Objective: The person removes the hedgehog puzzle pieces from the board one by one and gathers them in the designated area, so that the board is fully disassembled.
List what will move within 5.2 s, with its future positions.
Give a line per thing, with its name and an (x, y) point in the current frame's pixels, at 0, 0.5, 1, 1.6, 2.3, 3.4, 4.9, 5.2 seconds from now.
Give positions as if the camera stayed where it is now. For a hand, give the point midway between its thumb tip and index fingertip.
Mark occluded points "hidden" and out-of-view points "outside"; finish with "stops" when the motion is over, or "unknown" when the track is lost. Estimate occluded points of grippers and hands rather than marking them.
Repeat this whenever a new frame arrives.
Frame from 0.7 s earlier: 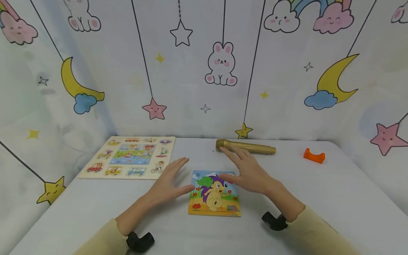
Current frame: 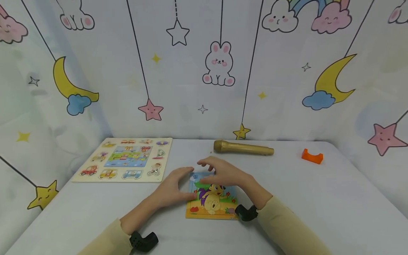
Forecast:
blue and green corner puzzle piece: (198, 180) (198, 180) (199, 181) (200, 179) (201, 177) (247, 178) (246, 178) (246, 181)
right hand: (200, 172) (198, 182) (197, 184) (197, 182) (200, 174) (244, 174) (244, 178) (238, 174)

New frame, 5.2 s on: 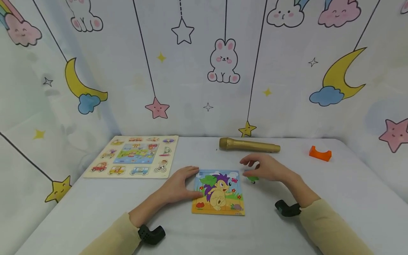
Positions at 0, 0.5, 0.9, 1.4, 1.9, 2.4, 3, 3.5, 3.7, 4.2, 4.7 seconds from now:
purple and green edge puzzle piece: (218, 177) (218, 177) (218, 177) (218, 177) (219, 175) (218, 176) (220, 175) (241, 169) (251, 169) (266, 174) (267, 175)
right hand: (243, 171) (218, 177) (219, 181) (219, 180) (218, 178) (218, 177) (221, 174) (242, 168) (253, 168) (268, 171) (268, 173)

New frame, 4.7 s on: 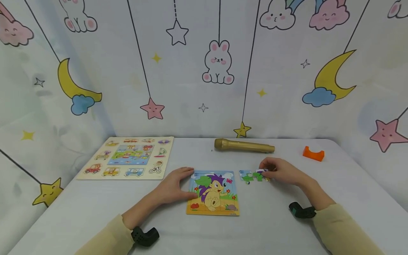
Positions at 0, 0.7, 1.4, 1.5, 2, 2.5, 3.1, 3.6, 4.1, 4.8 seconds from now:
corner puzzle piece with pink butterfly: (227, 179) (227, 179) (227, 179) (227, 179) (227, 179) (227, 177) (227, 175) (244, 164) (271, 169) (278, 174)
right hand: (263, 173) (261, 176) (251, 173) (245, 173) (223, 181) (224, 180) (228, 173) (245, 160) (272, 165) (278, 172)

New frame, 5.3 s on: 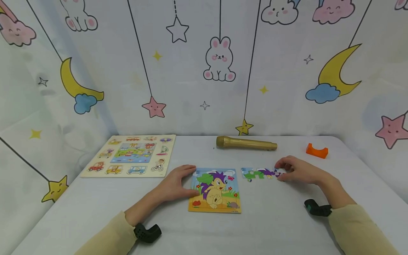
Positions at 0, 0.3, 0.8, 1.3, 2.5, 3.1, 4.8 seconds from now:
right hand: (278, 174) (278, 174) (278, 174) (278, 174) (258, 164) (211, 180) (204, 184)

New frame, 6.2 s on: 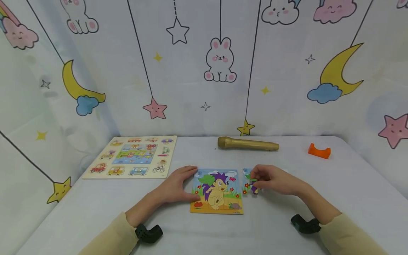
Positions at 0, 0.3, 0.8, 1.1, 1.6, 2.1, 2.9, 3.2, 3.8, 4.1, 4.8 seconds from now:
right hand: (254, 183) (257, 184) (257, 186) (258, 188) (258, 188) (258, 188) (257, 188) (252, 183) (216, 182) (215, 186) (217, 189)

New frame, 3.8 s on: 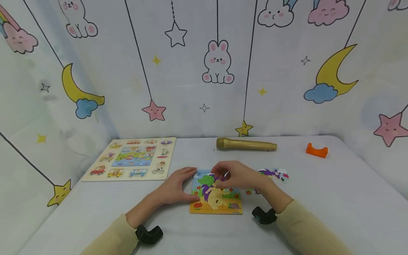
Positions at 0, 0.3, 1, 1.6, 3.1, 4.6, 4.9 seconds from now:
puzzle piece with yellow hedgehog body: (216, 191) (216, 191) (216, 189) (217, 187) (254, 186) (271, 188) (271, 187)
right hand: (216, 182) (214, 186) (216, 189) (215, 185) (250, 175) (270, 180) (271, 186)

